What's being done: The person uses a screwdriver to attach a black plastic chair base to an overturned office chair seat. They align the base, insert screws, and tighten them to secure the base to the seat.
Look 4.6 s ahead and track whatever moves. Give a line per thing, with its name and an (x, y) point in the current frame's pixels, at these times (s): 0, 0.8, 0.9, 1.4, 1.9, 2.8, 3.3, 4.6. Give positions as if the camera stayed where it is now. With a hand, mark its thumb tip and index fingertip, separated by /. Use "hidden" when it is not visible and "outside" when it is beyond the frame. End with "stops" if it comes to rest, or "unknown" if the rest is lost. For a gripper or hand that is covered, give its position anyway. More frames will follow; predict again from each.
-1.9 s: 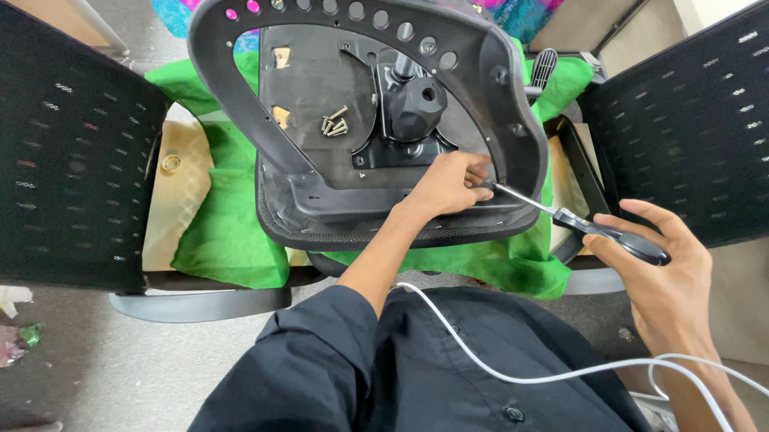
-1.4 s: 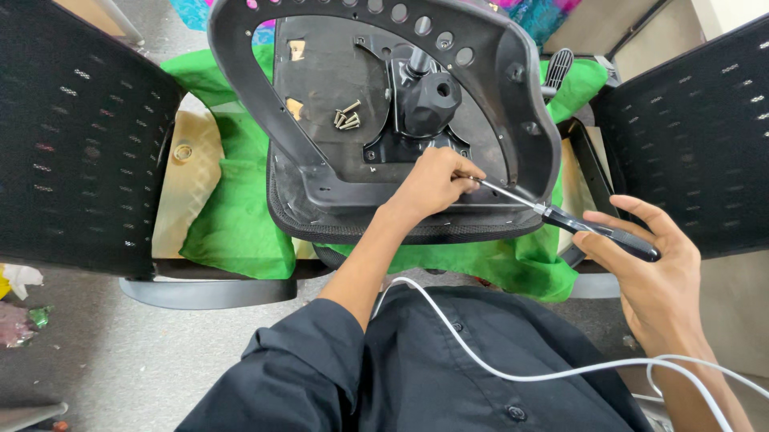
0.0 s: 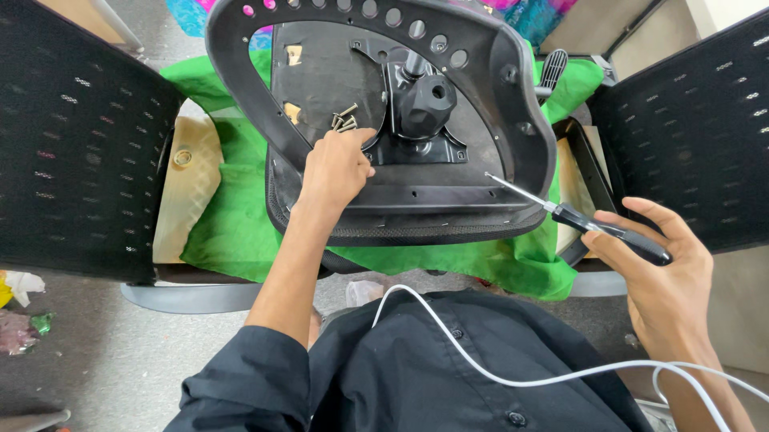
black-handled screwdriver: (582, 222) (582, 184) (582, 183) (576, 178) (562, 179) (576, 179) stops
left hand: (364, 162)/(372, 131) (482, 152)/(484, 128) (486, 149)/(485, 133) (486, 162)/(487, 141) stops
right hand: (597, 235)/(627, 200) (591, 185)/(599, 172) (590, 184)/(597, 172) (579, 188)/(596, 163) (562, 197)/(561, 167) (595, 171)/(599, 188) (574, 195)/(590, 163) (565, 205)/(578, 170)

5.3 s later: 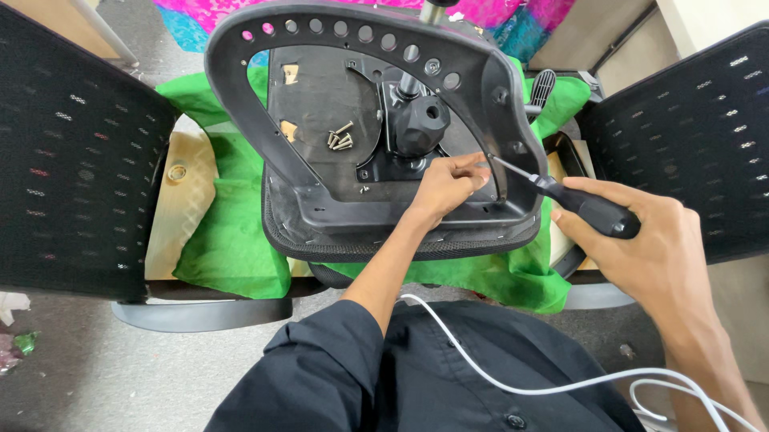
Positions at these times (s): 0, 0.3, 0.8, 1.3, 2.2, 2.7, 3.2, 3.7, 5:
left hand: (483, 179)/(482, 155) (483, 180)/(483, 156) (483, 181)/(482, 157) (483, 180)/(483, 156) (484, 173)/(485, 156) (479, 143)/(484, 158) stops
right hand: (558, 214)/(572, 182) (562, 213)/(580, 181) (564, 209)/(576, 184) (559, 200)/(584, 174) (561, 210)/(586, 179) (560, 209)/(570, 184) (565, 194)/(573, 185) (557, 222)/(558, 184) (578, 177)/(590, 173)

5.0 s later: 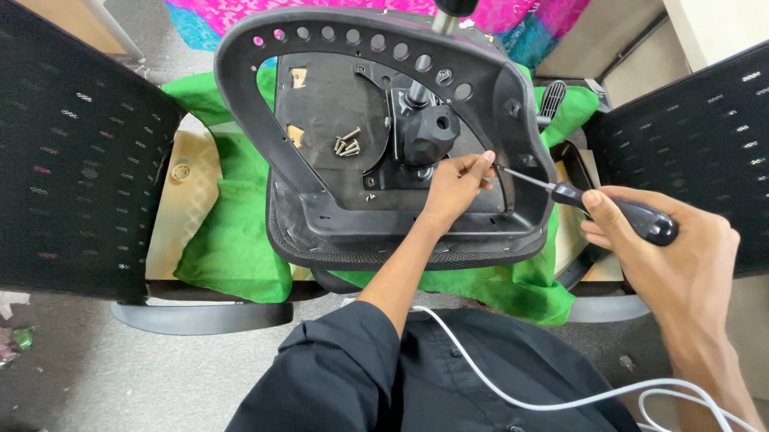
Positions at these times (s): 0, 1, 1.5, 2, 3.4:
right hand: (591, 195)/(603, 191) (597, 200)/(606, 195) (567, 233)/(573, 200) (597, 215)/(611, 195) (603, 202)/(609, 199)

